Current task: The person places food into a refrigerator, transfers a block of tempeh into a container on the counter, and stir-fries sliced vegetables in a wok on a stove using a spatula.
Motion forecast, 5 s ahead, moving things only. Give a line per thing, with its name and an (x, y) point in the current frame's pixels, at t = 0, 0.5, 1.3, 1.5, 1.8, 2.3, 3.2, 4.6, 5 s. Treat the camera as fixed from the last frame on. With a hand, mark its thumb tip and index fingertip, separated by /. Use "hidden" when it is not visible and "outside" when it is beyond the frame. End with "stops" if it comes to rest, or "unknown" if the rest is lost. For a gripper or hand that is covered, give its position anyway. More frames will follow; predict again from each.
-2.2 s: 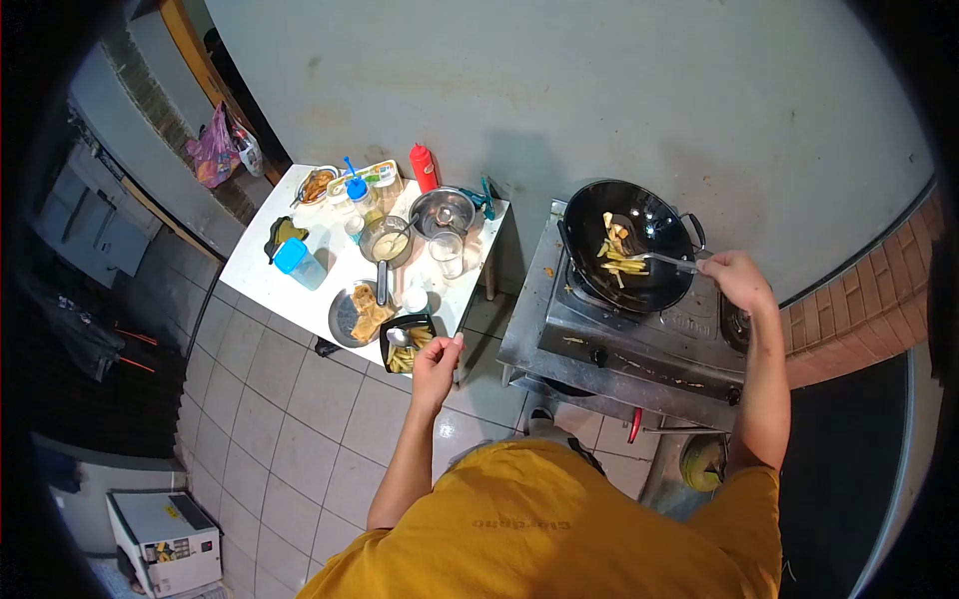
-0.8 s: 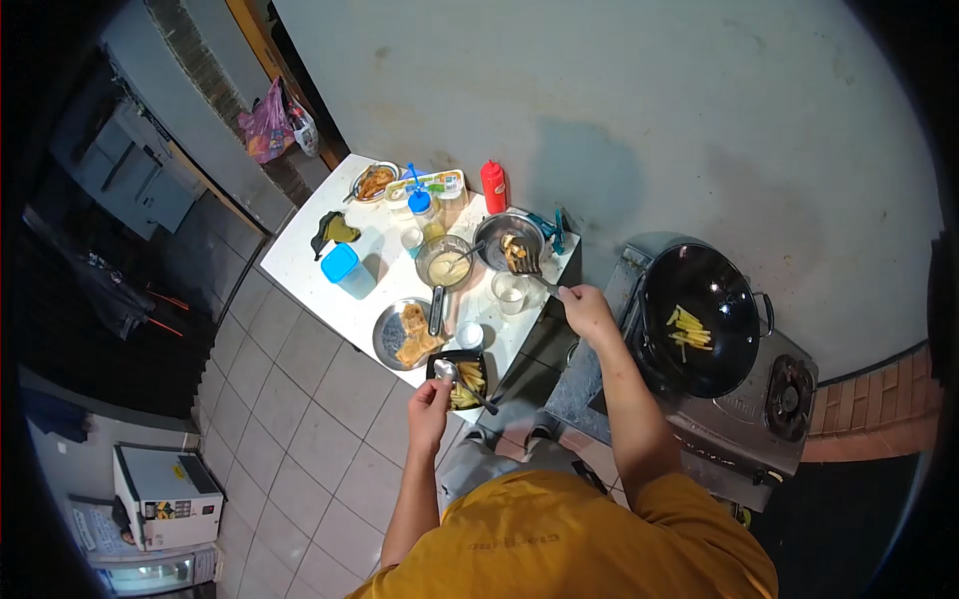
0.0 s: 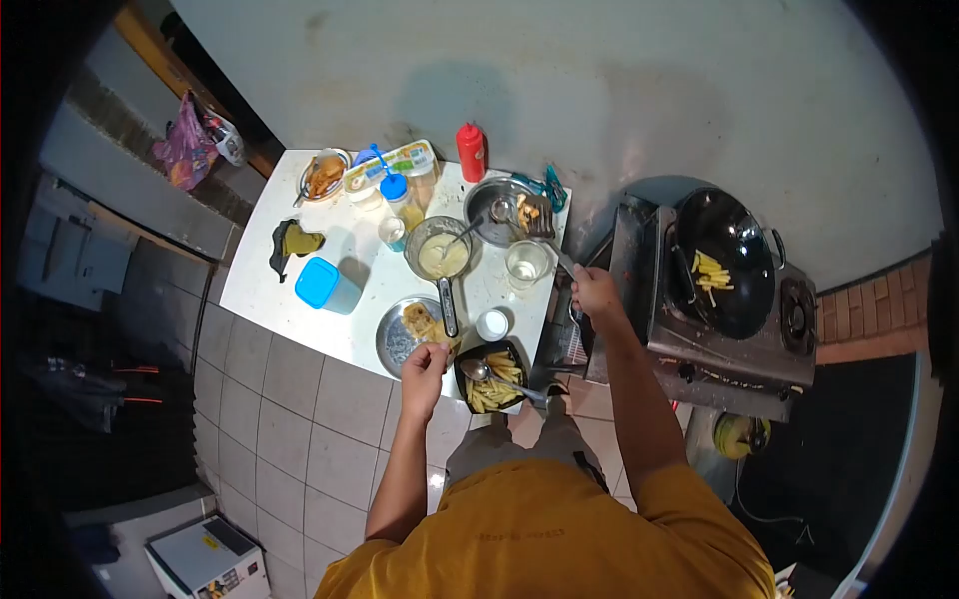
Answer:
slotted metal spatula: (551, 247) (553, 209) (554, 195) (581, 199) (736, 204) (787, 289) (778, 288) (768, 311) (773, 314)
clump of browned fried pieces: (526, 208) (532, 174) (502, 212) stops
left hand: (444, 344)/(449, 355) (415, 354)/(420, 365) (427, 348)/(433, 361) (456, 338)/(460, 350) (517, 327)/(518, 340) (665, 346)/(662, 357) (648, 340)/(647, 351) (643, 343)/(642, 354) (650, 352)/(649, 361)
right hand: (573, 265)/(571, 279) (563, 240)/(567, 247) (573, 233)/(578, 229) (617, 245)/(622, 232) (778, 267)/(769, 255) (805, 297)/(804, 292) (788, 296)/(790, 288) (795, 310)/(789, 315) (805, 298)/(798, 304)

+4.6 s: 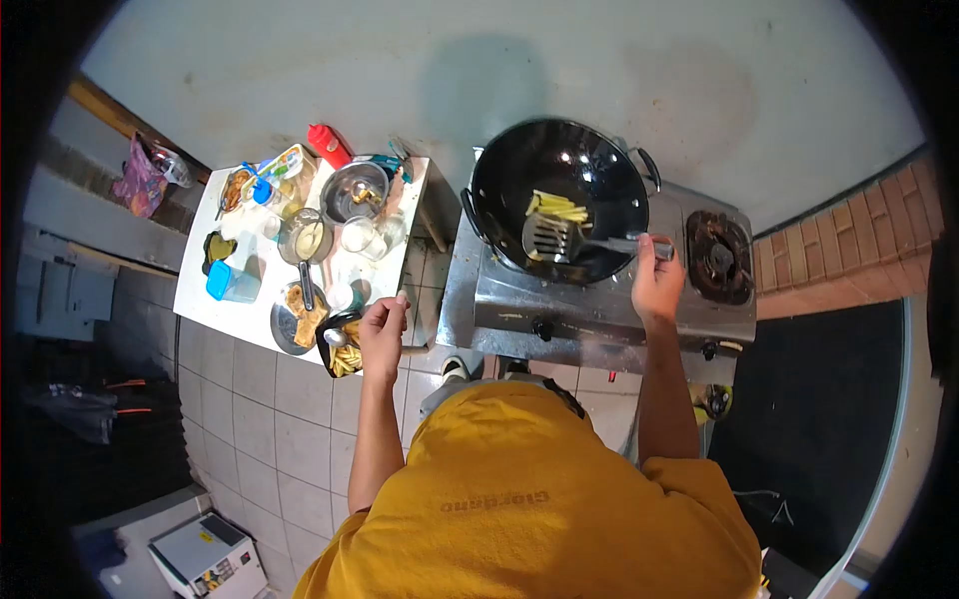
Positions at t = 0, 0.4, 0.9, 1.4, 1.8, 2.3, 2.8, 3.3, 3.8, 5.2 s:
slotted metal spatula: (596, 243) (597, 242) (596, 239) (599, 237) (609, 203) (404, 139) (334, 169) (383, 124) (604, 217) (583, 223)
small fried scrap: (533, 253) (533, 253) (533, 253) (528, 256) (528, 205) (331, 154) hidden hidden hidden hidden
left hand: (401, 296)/(409, 307) (399, 303)/(407, 313) (406, 323)/(414, 333) (403, 332)/(414, 341) (394, 321)/(403, 330) (276, 322)/(286, 330) (233, 336)/(242, 343) (256, 304)/(264, 313) (361, 269)/(368, 280) (383, 288)/(392, 301)
right hand: (644, 237)/(637, 245) (647, 216)/(644, 228) (648, 208)/(646, 219) (653, 203)/(644, 218) (677, 177)/(667, 190) (414, 108)/(423, 125) (319, 186)/(321, 176) (374, 159)/(386, 144) (645, 226)/(643, 223) (610, 263)/(610, 248)

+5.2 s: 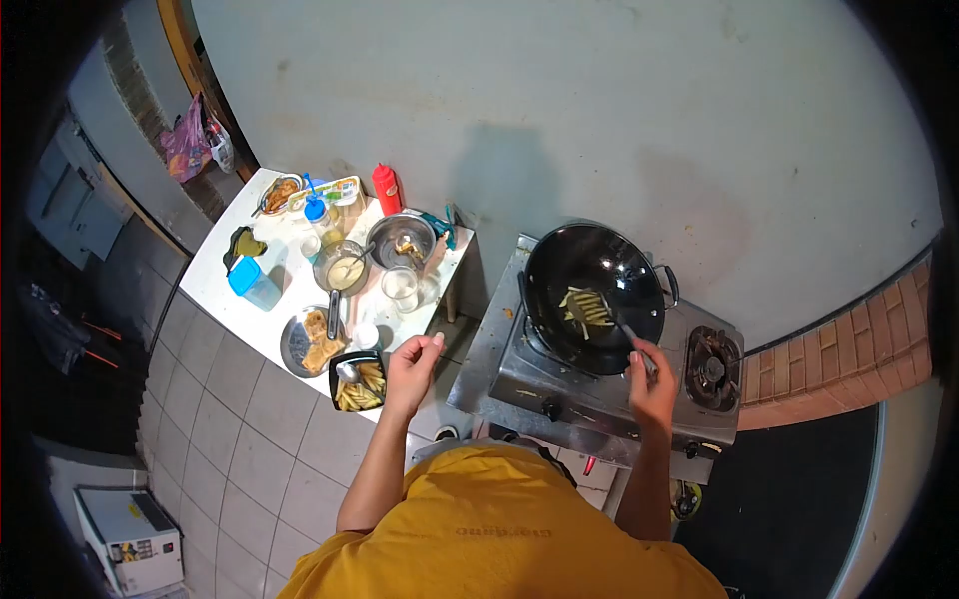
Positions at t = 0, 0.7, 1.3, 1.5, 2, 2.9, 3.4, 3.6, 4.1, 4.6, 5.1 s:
slotted metal spatula: (616, 322) (602, 352) (602, 357) (602, 357) (602, 357) (602, 357) (602, 357) (602, 357) (609, 339) (614, 298) (643, 267)
yellow-green vegetable strips: (586, 308) (591, 301) (591, 301) (591, 301) (591, 301) (591, 301) (591, 301) (591, 301) (598, 311) (593, 300) (598, 289)
left hand: (440, 339)/(443, 353) (399, 402)/(402, 366) (439, 464)/(437, 451) (432, 461)/(432, 453) (409, 429)/(411, 423) (403, 412)/(404, 404) (441, 433)/(442, 424) (453, 448)/(453, 439) (467, 448)/(466, 440) (459, 335)/(459, 328) (477, 305)/(479, 296)
right hand: (637, 358)/(638, 346) (602, 395)/(608, 380) (611, 418)/(607, 425) (554, 408)/(551, 423) (554, 404)/(547, 419) (559, 408)/(553, 432) (618, 400)/(632, 401) (599, 399)/(621, 396) (620, 366)/(625, 349) (622, 276)/(629, 281) (657, 259)/(658, 264)

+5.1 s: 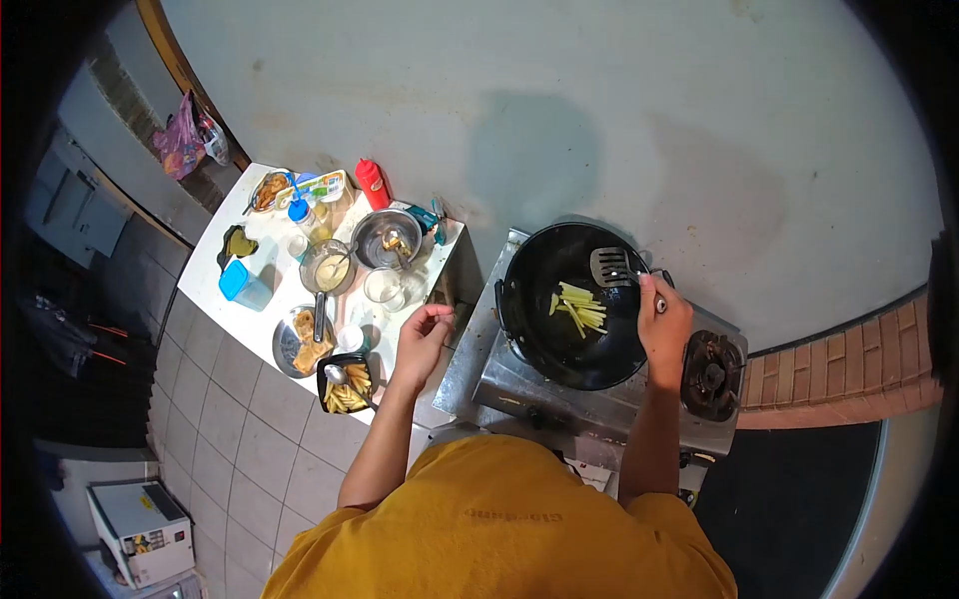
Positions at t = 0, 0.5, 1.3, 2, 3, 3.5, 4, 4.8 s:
slotted metal spatula: (632, 280) (624, 302) (634, 327) (634, 345) (608, 372) (607, 364) (600, 361) (599, 361)
yellow-green vegetable strips: (578, 307) (587, 324) (594, 340) (583, 358) (554, 360) (559, 348) (567, 350) (566, 339)
left hand: (448, 321)/(451, 311) (468, 344)/(467, 337) (478, 378)/(478, 369) (447, 412)/(447, 403) (392, 420)/(395, 409) (415, 406)/(418, 396) (416, 406)/(416, 396) (416, 416)/(417, 407)
right hand: (646, 277)/(649, 280) (651, 308)/(648, 309) (659, 333)/(659, 331) (647, 378)/(646, 368) (612, 411)/(616, 401) (623, 393)/(626, 381) (615, 388)/(619, 375) (614, 395)/(616, 381)

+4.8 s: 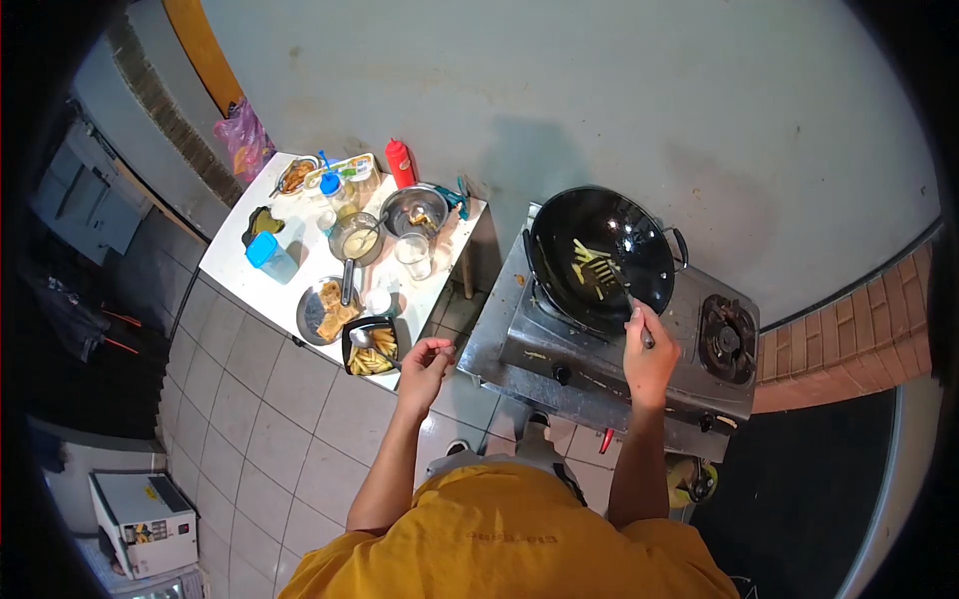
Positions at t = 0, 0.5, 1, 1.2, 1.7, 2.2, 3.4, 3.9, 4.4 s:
slotted metal spatula: (623, 291) (652, 284) (676, 256) (655, 248) (652, 251) (650, 242) (649, 248) (651, 260) (640, 255)
yellow-green vegetable strips: (592, 265) (608, 264) (622, 261) (622, 261) (610, 250) (610, 250) (613, 252) (612, 247) (620, 250)
left hand: (448, 353)/(449, 345) (489, 333)/(488, 328) (521, 330)/(518, 325) (518, 319)/(515, 315) (503, 279)/(502, 276) (510, 265)/(509, 262) (507, 293)/(505, 292) (509, 287)/(507, 285) (508, 278)/(506, 277)
right hand: (640, 312)/(641, 301) (670, 302)/(669, 295) (687, 257)/(684, 257) (666, 248)/(665, 250) (665, 256)/(664, 258) (665, 251)/(663, 253) (660, 264)/(662, 260) (665, 272)/(663, 272) (660, 266)/(657, 265)

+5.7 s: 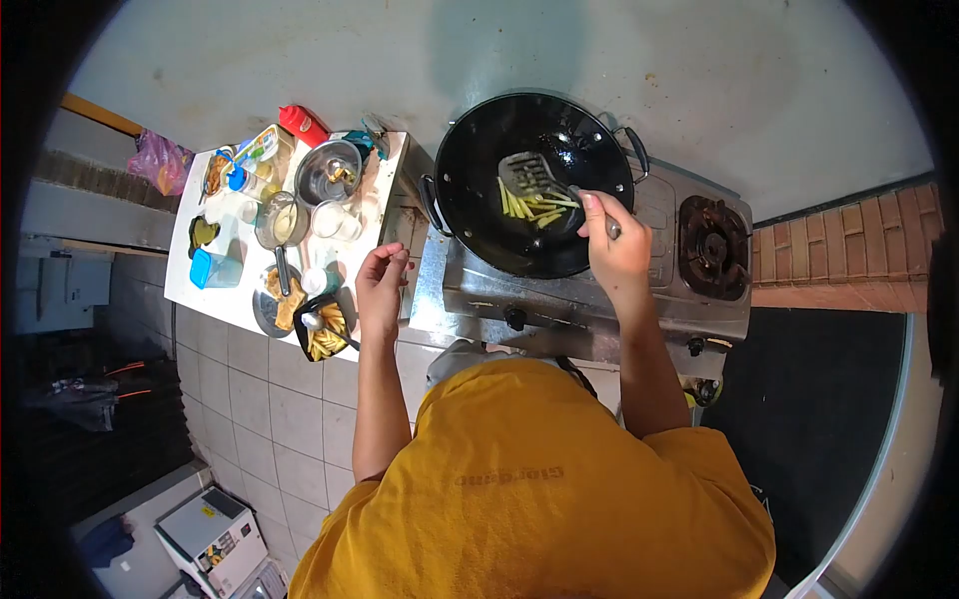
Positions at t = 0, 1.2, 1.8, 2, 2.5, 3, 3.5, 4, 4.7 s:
slotted metal spatula: (562, 189) (563, 194) (594, 191) (617, 177) (606, 227) (587, 263) (502, 355) hidden hidden
yellow-green vegetable strips: (532, 204) (532, 203) (542, 197) (542, 197) (538, 199) (529, 184) (529, 184) hidden hidden
left hand: (402, 252)/(402, 248) (405, 254)/(407, 249) (420, 240)/(420, 234) (417, 236)/(417, 231) (429, 242)/(428, 233) (444, 315)/(444, 308) (321, 444)/(320, 436) (239, 521)/(239, 516) (154, 473)/(154, 471)
right hand: (592, 197)/(590, 195) (589, 206)/(589, 195) (605, 210)/(606, 204) (624, 203)/(629, 194) (631, 264)/(626, 248) (582, 309)/(585, 279) (475, 391)/(485, 370) (218, 470)/(215, 464) (121, 424)/(122, 421)

